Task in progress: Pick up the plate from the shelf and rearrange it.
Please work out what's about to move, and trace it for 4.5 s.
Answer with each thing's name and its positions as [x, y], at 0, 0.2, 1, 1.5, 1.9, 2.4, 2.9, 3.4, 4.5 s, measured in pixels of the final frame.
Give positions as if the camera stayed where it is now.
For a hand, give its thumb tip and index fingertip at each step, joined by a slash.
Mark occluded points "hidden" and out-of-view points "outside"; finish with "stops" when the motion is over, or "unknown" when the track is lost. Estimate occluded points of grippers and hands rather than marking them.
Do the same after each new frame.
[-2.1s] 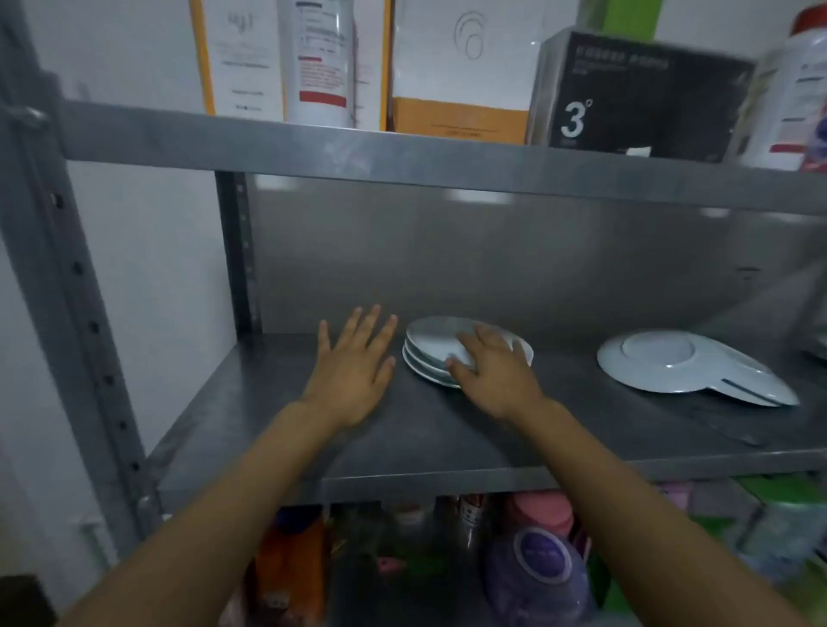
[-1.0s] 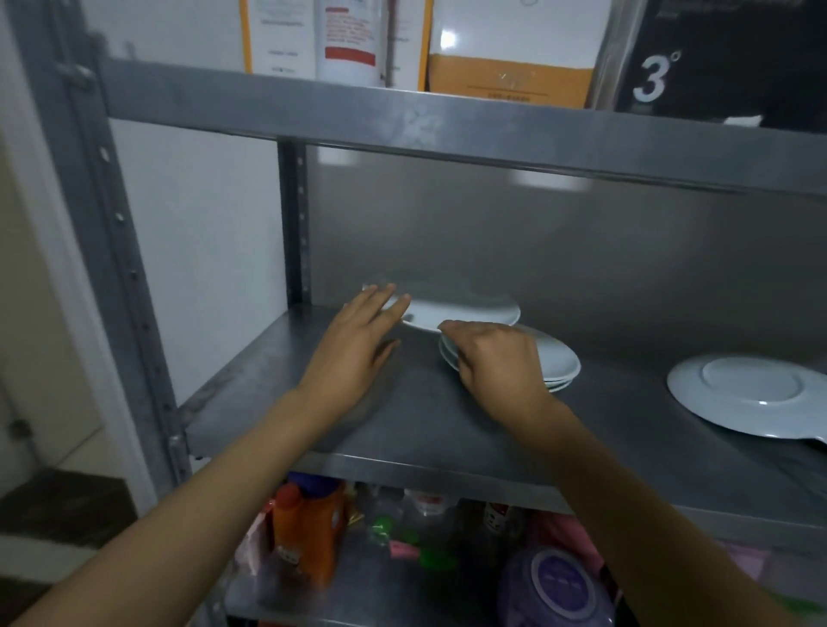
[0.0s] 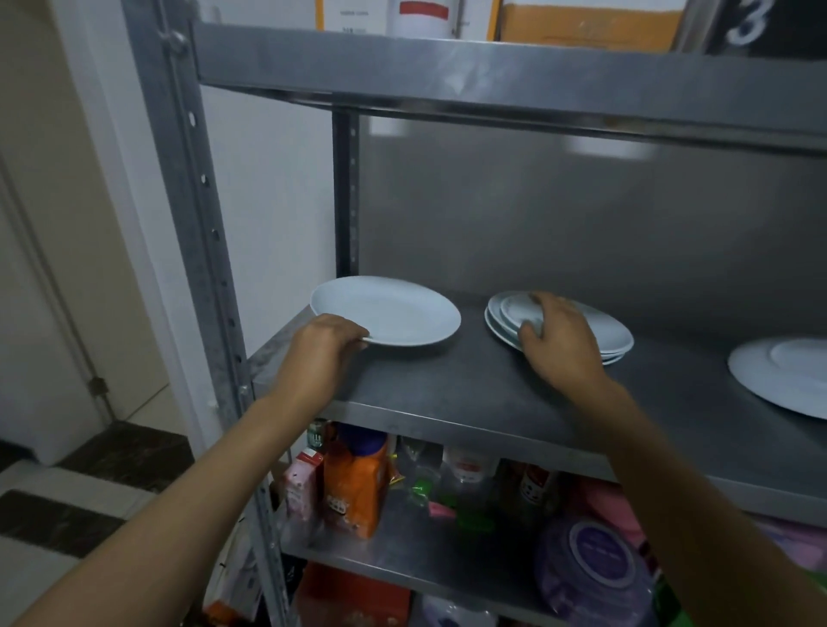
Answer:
white oval plate: [385, 310] [391, 324] [393, 326] [410, 330] stops
white oval plate: [575, 323] [575, 323] [568, 317] [639, 305] [783, 337] [790, 406] [760, 419] [746, 421] [746, 421]
white oval plate: hidden hidden hidden [558, 324] [558, 324] [558, 324] [558, 324] [558, 324] [531, 306]
left hand: [355, 349]/[365, 340] [369, 353]/[374, 346] [402, 329]/[410, 339] [526, 323]/[539, 293] [674, 363]/[687, 357] [695, 433]/[684, 432] [660, 424]/[692, 411] [553, 365]/[571, 327] [436, 331]/[459, 299]
right hand: [530, 325]/[534, 299] [542, 334]/[538, 319] [568, 348]/[546, 346] [661, 362]/[634, 346] [819, 425]/[776, 381] outside outside [649, 380]/[636, 339] [552, 328]/[543, 322]

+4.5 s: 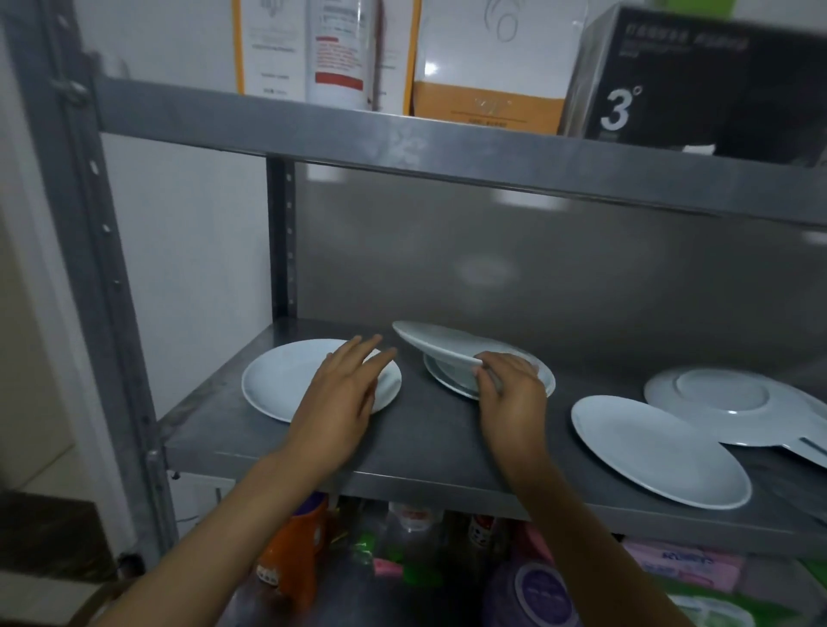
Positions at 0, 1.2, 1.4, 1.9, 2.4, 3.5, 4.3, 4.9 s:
white oval plate: [465, 349] [267, 387] [274, 388] [263, 379] stops
white oval plate: [446, 375] [446, 375] [446, 375] [446, 375] [498, 372] [688, 420] [705, 457] [685, 454]
left hand: [369, 379]/[392, 346] [254, 424]/[260, 412] [244, 422]/[263, 398] [380, 405]/[393, 369] [434, 408]/[444, 370] [617, 424]/[598, 428] [668, 491]/[673, 481] [481, 402]/[494, 368]
right hand: [483, 371]/[474, 366] [374, 416]/[346, 373] [394, 414]/[367, 372] [467, 408]/[462, 369] [491, 409]/[492, 395] [694, 447]/[698, 433] [789, 492]/[776, 439] [552, 403]/[545, 366]

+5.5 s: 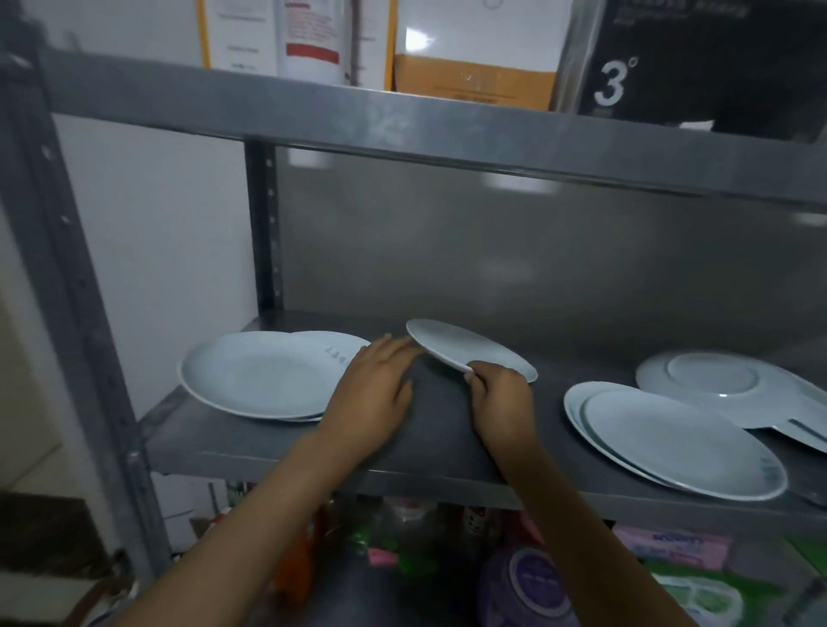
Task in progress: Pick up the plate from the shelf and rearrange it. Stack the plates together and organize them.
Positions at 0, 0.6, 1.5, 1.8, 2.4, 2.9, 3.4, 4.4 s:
white oval plate: [470, 350] [390, 320] [354, 356] [343, 351] [350, 344] stops
white oval plate with lettering: [715, 385] [715, 385] [715, 385] [715, 385] [715, 385] [715, 385] [722, 386] [686, 314]
left hand: [407, 374]/[420, 333] [347, 361]/[347, 364] [352, 388]/[334, 392] [376, 393]/[339, 393] [585, 436]/[578, 393] [765, 458]/[750, 408] [761, 428]/[725, 379] [685, 407]/[672, 363]
right hand: [475, 375]/[473, 394] [407, 361]/[396, 345] [442, 403]/[447, 361] [447, 404]/[454, 361] [652, 460]/[661, 400] outside [757, 418]/[751, 429] [725, 344]/[732, 366]

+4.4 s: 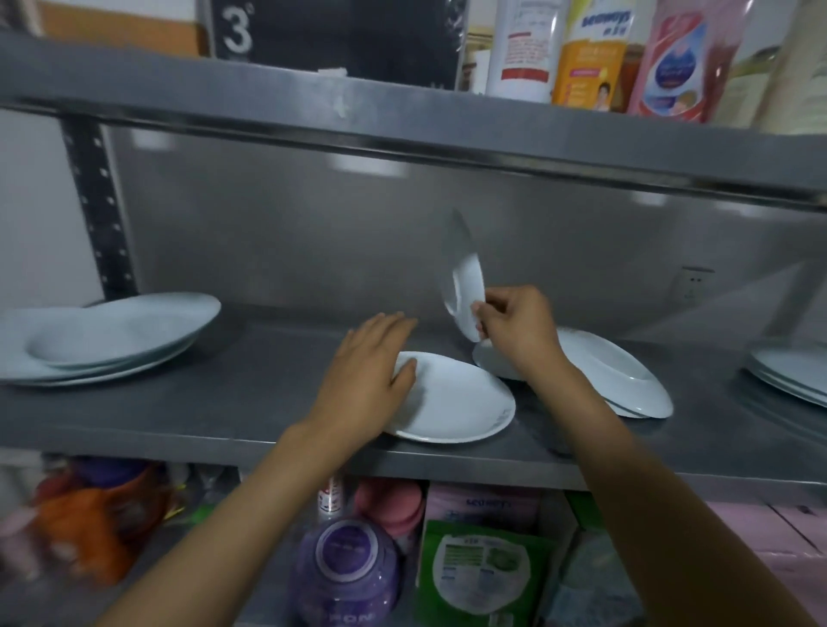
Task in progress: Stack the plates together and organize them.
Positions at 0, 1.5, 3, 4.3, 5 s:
white oval plate with lettering: [465, 278] [415, 372] [408, 381] stops
white oval plate with lettering: [610, 368] [608, 368] [641, 319] [279, 285] outside
left hand: [412, 359]/[411, 318] [365, 400]/[394, 399] [524, 387]/[550, 374] [257, 321]/[234, 316] [12, 356]/outside
right hand: [480, 303]/[487, 324] [565, 377]/[550, 364] [701, 400]/[696, 359] [322, 296]/[320, 294] [204, 335]/[222, 321]

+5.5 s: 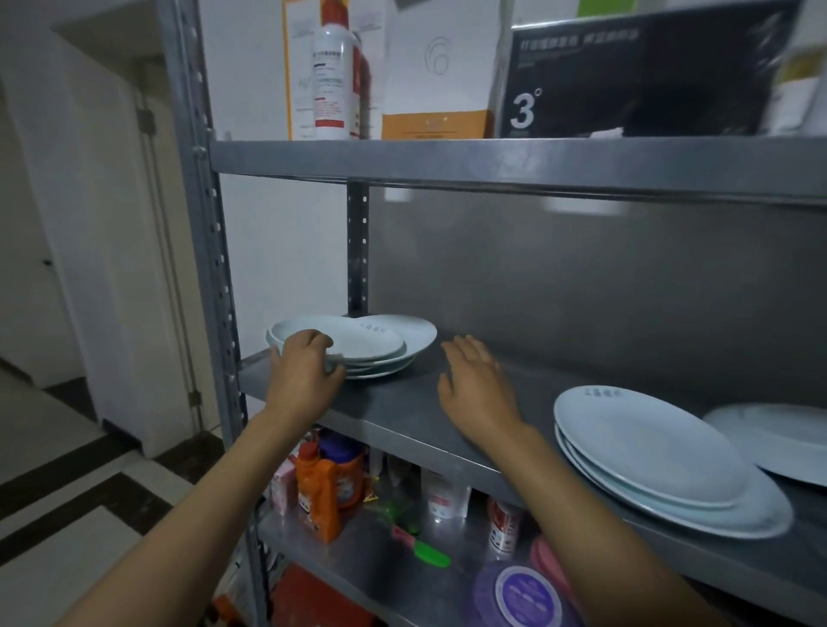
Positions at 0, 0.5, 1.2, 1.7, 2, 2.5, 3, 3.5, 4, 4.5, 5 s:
white oval plate with lettering: [339, 337] [463, 372] stops
white oval plate with lettering: [775, 437] [775, 437] [775, 437] [789, 420] [775, 400] [765, 344] [740, 368] [706, 444] [691, 452] [687, 453] [677, 448]
left hand: [340, 364]/[330, 344] [603, 387]/[593, 360] [804, 467]/[804, 428] [718, 445]/[709, 417] [734, 446]/[726, 426] [767, 450]/[772, 411] [781, 455]/[737, 449] [737, 479]/[703, 482] [718, 500]/[690, 507] [725, 513]/[691, 508] [719, 468]/[693, 480]
right hand: [448, 371]/[449, 334] [685, 393]/[683, 351] outside/[813, 422] [806, 455]/[794, 408] [811, 446]/[806, 424] outside outside outside outside outside outside

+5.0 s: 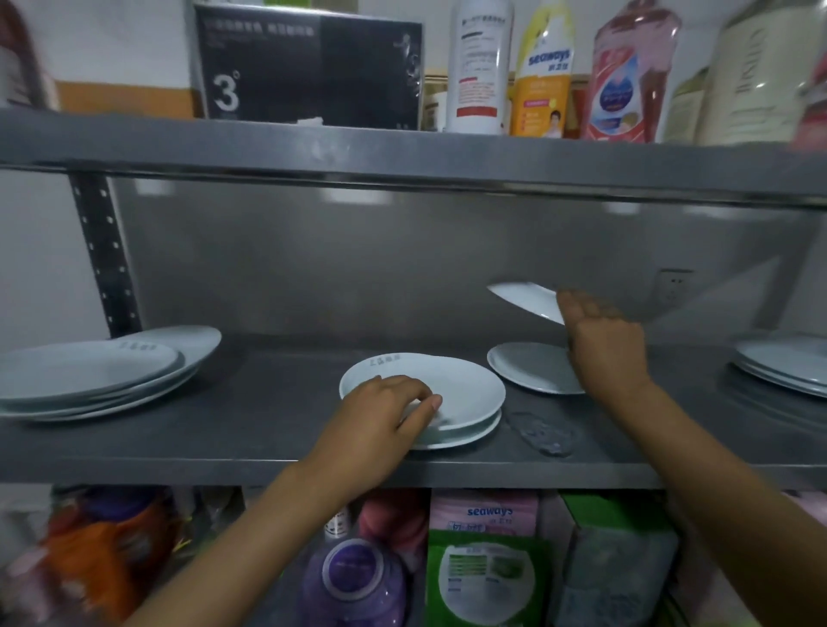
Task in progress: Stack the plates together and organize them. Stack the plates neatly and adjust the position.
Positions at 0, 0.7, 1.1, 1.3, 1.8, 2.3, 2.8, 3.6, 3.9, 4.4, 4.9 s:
white oval plate with lettering: [540, 301] [250, 285] [156, 309] [123, 322] [138, 345] [146, 351] stops
small white oval plate: [534, 367] [534, 367] [534, 367] [534, 367] [534, 367] [534, 367] [534, 367] [543, 361] [531, 316] [408, 334] [396, 362]
left hand: [436, 395]/[430, 412] [215, 369]/[221, 341] [120, 351]/[120, 346] [102, 362]/[92, 353] [102, 369]/[102, 380] [203, 345]/[203, 346] [446, 373]/[443, 347] [492, 383]/[485, 357] [465, 361]/[467, 322] [389, 368]/[376, 353] [383, 398]/[373, 382]
right hand: [587, 331]/[570, 299] [290, 303]/[296, 286] [199, 323]/[200, 317] [199, 310]/[217, 334] [222, 350]/[228, 372] [250, 333]/[264, 318] [539, 380]/[530, 353] [565, 386]/[555, 385] [550, 357]/[544, 343] [458, 379]/[430, 363] [502, 374]/[511, 341]

